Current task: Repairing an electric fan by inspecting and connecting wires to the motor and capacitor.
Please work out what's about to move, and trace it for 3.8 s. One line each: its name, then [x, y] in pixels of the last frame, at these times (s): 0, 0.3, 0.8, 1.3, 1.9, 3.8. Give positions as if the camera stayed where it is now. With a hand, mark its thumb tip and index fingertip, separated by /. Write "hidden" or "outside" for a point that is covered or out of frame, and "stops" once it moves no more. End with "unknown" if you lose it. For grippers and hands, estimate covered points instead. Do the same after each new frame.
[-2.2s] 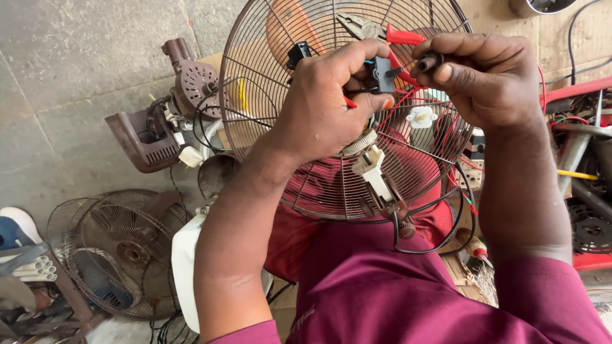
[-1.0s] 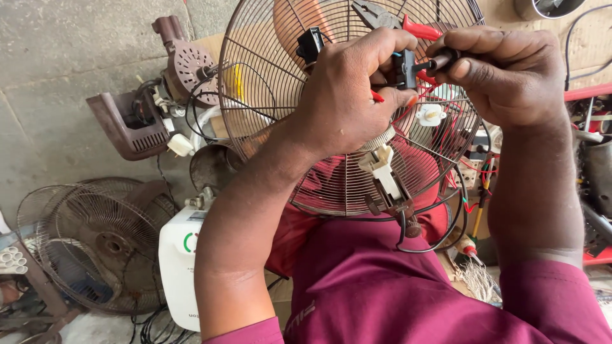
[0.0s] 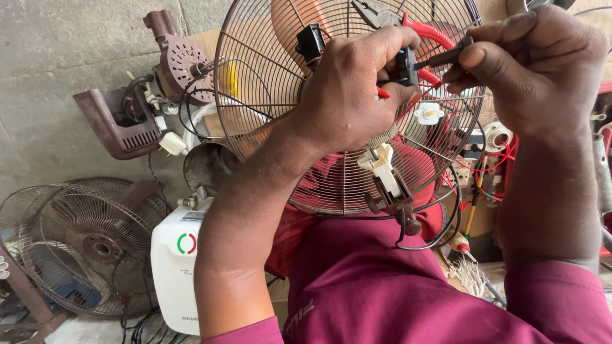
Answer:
black rotary speed switch: [406, 67] [405, 65] [398, 61] [399, 56] [401, 49] [370, 23]
brown long-stem knob: [449, 55] [439, 56] [434, 61] hidden hidden hidden
left hand: [420, 88]/[422, 42] [418, 86]/[423, 38] [403, 82]/outside [409, 64]/outside [410, 65]/[408, 33] [230, 147]/[227, 133]
right hand: [475, 47]/[489, 52] [465, 43]/[481, 47] [435, 2]/outside [391, 32]/[381, 39] outside/[390, 42] [493, 208]/[496, 205]

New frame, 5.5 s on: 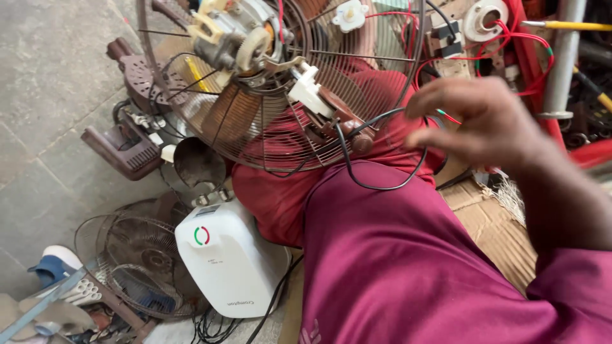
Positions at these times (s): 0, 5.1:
black power cord with plug: [392, 187] [433, 223]
right hand: [422, 141]/[420, 122] [463, 99]/[466, 90]

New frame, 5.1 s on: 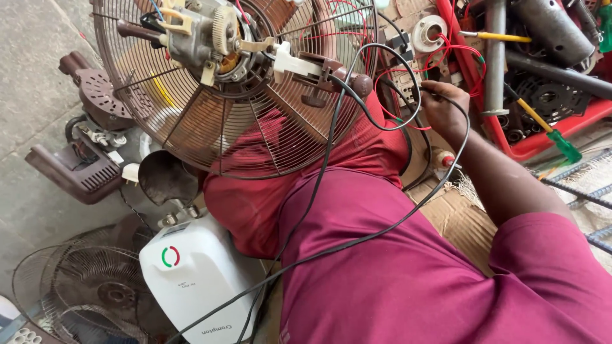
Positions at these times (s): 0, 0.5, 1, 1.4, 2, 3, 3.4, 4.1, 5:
black power cord with plug: [411, 212] [409, 204] [427, 191] [411, 192] [368, 141] [456, 73] [484, 144] [403, 139] [384, 142]
right hand: [421, 91]/[423, 83] [408, 97]/[409, 88] [422, 103]/[424, 94] [421, 92]/[428, 92] [396, 68]/[409, 64] outside [500, 1]/[472, 9] [430, 138]/[427, 134] outside

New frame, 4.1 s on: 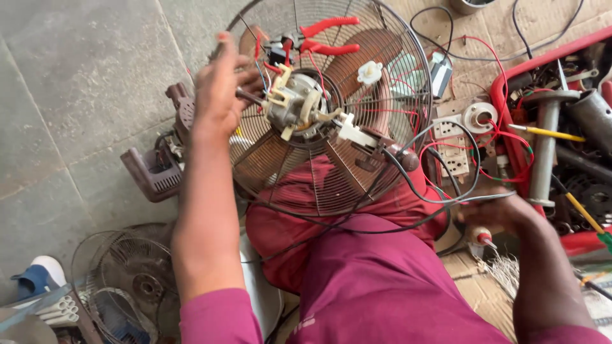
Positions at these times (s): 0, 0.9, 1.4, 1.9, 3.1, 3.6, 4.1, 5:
black rotary speed switch: [279, 53] [300, 61] [304, 65] [309, 64] [311, 67] [296, 52] [291, 40] [291, 40]
brown long-stem knob: [288, 40] [310, 46] [315, 57] [321, 51] [325, 49] [306, 29] [300, 25] [300, 25]
black power cord with plug: [440, 210] [420, 208] [420, 208] [420, 208] [420, 208] [420, 208] [439, 208] [465, 249]
left hand: [226, 40]/[248, 64] [310, 68]/[301, 30] [312, 73]/[290, 31] [311, 70]/[296, 33] [320, 78]/[307, 43] [331, 64]/[306, 22] [326, 98]/[299, 70] [457, 269]/[470, 243]
right hand: [466, 218]/[464, 213] [332, 63]/[325, 5] [308, 80]/[301, 15] [305, 62]/[307, 36] [315, 60]/[317, 21] [516, 222]/[512, 208] [501, 198]/[496, 199] [489, 159]/[488, 161]

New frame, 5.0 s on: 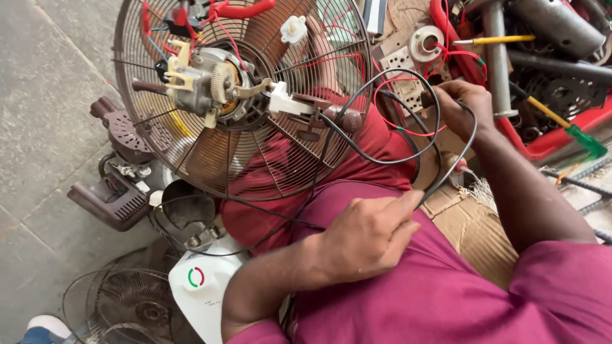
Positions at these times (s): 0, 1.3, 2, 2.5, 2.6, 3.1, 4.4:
black rotary speed switch: [182, 27] [182, 27] [204, 46] [199, 41] [197, 39] [211, 51] [192, 38]
brown long-stem knob: [185, 8] [185, 8] [205, 27] [207, 25] [208, 27] [216, 32] hidden
black power cord with plug: [435, 186] [462, 191] [310, 34] [258, 103] [249, 101] [344, 114] [423, 211]
left hand: [415, 225]/[422, 195] [266, 194]/[263, 176] [191, 40]/[183, 58] [194, 49]/[171, 25] [193, 46]/[177, 24] [198, 68]/[193, 37] [109, 215]/[97, 211]
right hand: [435, 89]/[435, 91] [482, 53]/[474, 55] outside [165, 6]/[202, 10] [171, 8]/[203, 12] [199, 48]/[171, 15] [426, 110]/[427, 103]

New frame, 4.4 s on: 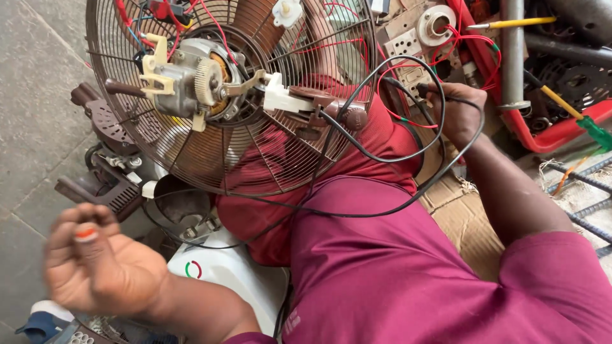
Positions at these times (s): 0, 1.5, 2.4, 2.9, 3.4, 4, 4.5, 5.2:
black rotary speed switch: [170, 11] [170, 11] [170, 11] [161, 10] outside [164, 4] [157, 2] [157, 2]
black power cord with plug: [421, 193] [415, 175] [485, 169] [428, 135] [290, 110] [470, 125] [428, 183] [421, 180]
left hand: [84, 225]/[70, 221] [224, 206]/[218, 203] outside [158, 27]/outside [159, 20]/outside [150, 14]/outside [14, 79]/outside [149, 215]/[142, 211]
right hand: [429, 90]/[430, 83] [417, 85]/[415, 77] outside outside outside outside [439, 78]/[442, 66] [418, 86]/[418, 79]

